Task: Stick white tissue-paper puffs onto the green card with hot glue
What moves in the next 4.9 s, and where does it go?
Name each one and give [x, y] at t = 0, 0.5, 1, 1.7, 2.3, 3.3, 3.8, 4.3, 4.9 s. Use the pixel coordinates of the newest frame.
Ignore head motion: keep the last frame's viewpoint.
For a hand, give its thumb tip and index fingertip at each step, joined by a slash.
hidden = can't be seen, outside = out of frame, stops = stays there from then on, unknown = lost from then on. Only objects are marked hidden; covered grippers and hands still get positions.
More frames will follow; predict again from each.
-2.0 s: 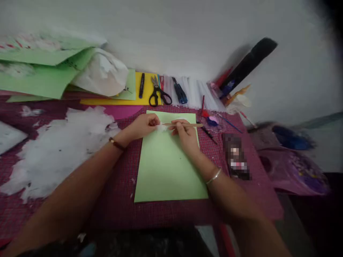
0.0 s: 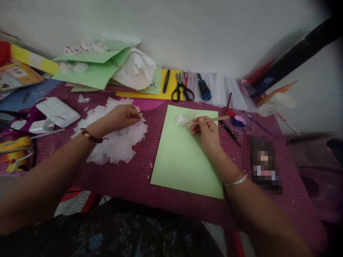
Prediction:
flat wooden stick: [207, 121] [208, 123] [207, 121] [205, 120] [203, 120] [206, 122] [187, 125] [209, 121] [209, 121]
white tissue piece: [141, 118] [176, 111] [170, 114] [171, 114] [174, 116] [183, 120] [180, 119] hidden hidden
left hand: [137, 121]/[140, 122] [179, 115]/[175, 112] [172, 114]/[169, 112] [172, 114]/[169, 112] [173, 115]/[171, 113] [180, 119]/[181, 119] [178, 115]/[179, 112] [148, 92]/[147, 96] [141, 109]/[137, 112]
right hand: [198, 117]/[194, 121] [198, 119]/[197, 122] [197, 118]/[196, 121] [197, 116]/[195, 119] [194, 116]/[193, 119] [198, 118]/[195, 121] [186, 129]/[182, 131] [202, 115]/[197, 121] [203, 114]/[198, 121]

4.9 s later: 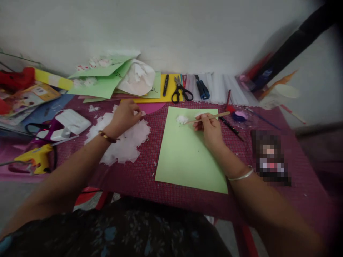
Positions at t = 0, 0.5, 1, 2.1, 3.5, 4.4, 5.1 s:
flat wooden stick: [208, 118] [209, 116] [200, 117] [199, 122] [203, 119] [186, 123] [201, 121]
white tissue piece: [140, 114] [169, 112] [171, 117] [175, 118] [178, 122] [181, 117] hidden
left hand: [143, 112]/[140, 114] [174, 114]/[169, 115] [172, 116]/[171, 116] [175, 119]/[172, 119] [177, 120]/[177, 121] [177, 114]/[179, 111] [172, 114]/[172, 118]
right hand: [202, 112]/[198, 118] [199, 111]/[198, 119] [192, 112]/[193, 118] [192, 121]/[189, 122] [194, 115]/[192, 118] [187, 127]/[182, 128] [194, 116]/[189, 121]

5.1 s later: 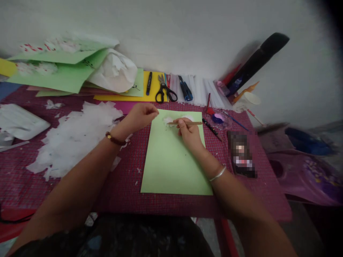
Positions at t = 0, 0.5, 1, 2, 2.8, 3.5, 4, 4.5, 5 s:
flat wooden stick: [185, 124] [200, 123] [192, 134] [173, 151] [175, 149] [200, 125] [198, 120] [193, 120] [202, 120]
small thin pick: hidden hidden [123, 116] hidden hidden hidden [158, 116] [160, 118] [160, 118]
white tissue piece: hidden hidden hidden hidden [127, 130] [158, 116] [160, 122] stops
left hand: [156, 115]/[156, 120] [152, 155]/[154, 154] [119, 118]/[119, 120] [126, 131]/[126, 131] [125, 130]/[124, 134] [160, 116]/[158, 116] [162, 120]/[160, 120] stops
right hand: [179, 118]/[174, 123] [193, 118]/[192, 119] [184, 134]/[183, 133] [173, 156]/[167, 159] [173, 154]/[167, 156] [194, 120]/[190, 125] [188, 115]/[187, 122] [189, 112]/[187, 120] [199, 112]/[194, 120]

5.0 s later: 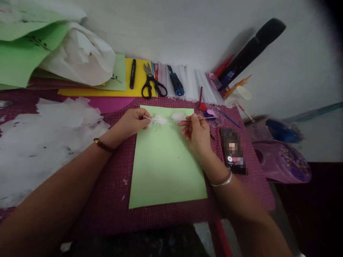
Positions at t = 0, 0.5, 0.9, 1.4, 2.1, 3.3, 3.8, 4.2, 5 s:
flat wooden stick: [195, 119] [185, 122] [181, 121] [182, 121] [184, 122] [190, 119] [190, 121] [191, 121] [172, 127]
white tissue piece: [150, 124] [150, 124] [150, 123] [150, 122] [149, 123] [157, 122] [162, 121] [160, 122] [158, 121]
left hand: [150, 122]/[150, 122] [150, 122]/[150, 121] [150, 122]/[150, 121] [150, 122]/[150, 121] [149, 122]/[150, 121] [153, 123]/[153, 123] [159, 125]/[154, 124] [157, 121]/[155, 122] [153, 114]/[149, 117]
right hand: [192, 110]/[187, 118] [177, 114]/[175, 122] [173, 114]/[173, 121] [175, 115]/[174, 122] [176, 116]/[175, 123] [194, 109]/[185, 117] [191, 112]/[184, 121] [193, 112]/[186, 120] [169, 127]/[165, 130]

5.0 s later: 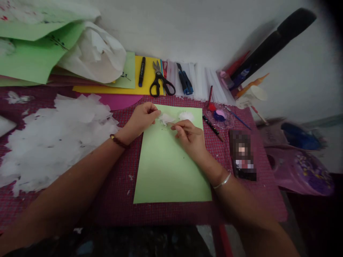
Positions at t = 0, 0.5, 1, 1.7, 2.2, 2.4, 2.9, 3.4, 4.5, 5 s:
flat wooden stick: [179, 126] [195, 126] [187, 128] [186, 128] [184, 129] [184, 129] [184, 128] [182, 129] [174, 128] [189, 126]
white tissue piece: hidden hidden hidden hidden [118, 134] [118, 133] [140, 123] [148, 114] [155, 121] [162, 122]
left hand: [160, 112]/[157, 115] [156, 106]/[152, 110] [110, 131]/[113, 130] [111, 134]/[113, 134] [112, 133]/[119, 133] [114, 134]/[114, 135] [142, 122]/[141, 117] [147, 120]/[145, 116] [154, 121]/[154, 120] [160, 122]/[161, 119]
right hand: [176, 127]/[171, 129] [198, 118]/[190, 127] [183, 121]/[180, 128] [181, 121]/[179, 129] [180, 120]/[179, 129] [180, 121]/[178, 129] [179, 123]/[178, 130] [179, 128]/[175, 130] [177, 133]/[169, 132] [184, 123]/[179, 125]

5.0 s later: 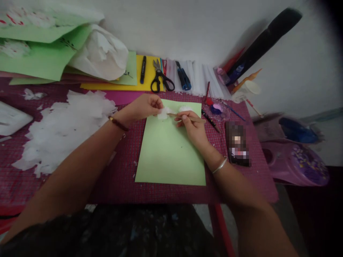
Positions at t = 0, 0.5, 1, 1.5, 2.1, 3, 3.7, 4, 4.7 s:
flat wooden stick: [186, 118] [193, 121] [174, 123] [199, 115] [179, 90] [183, 91] [181, 95] [185, 94] [200, 105]
left hand: [161, 115]/[162, 113] [163, 114]/[163, 113] [162, 108]/[161, 106] [163, 108]/[161, 108] [156, 108]/[162, 109] [159, 117]/[162, 112] [160, 115]/[162, 115] [161, 115]/[161, 117] [157, 116]/[160, 115]
right hand: [182, 114]/[178, 117] [187, 115]/[181, 118] [173, 129]/[167, 129] [196, 107]/[188, 113] [174, 87]/[175, 93] [177, 89]/[177, 96] [175, 94]/[174, 101] [179, 93]/[177, 99] [195, 101]/[188, 104]

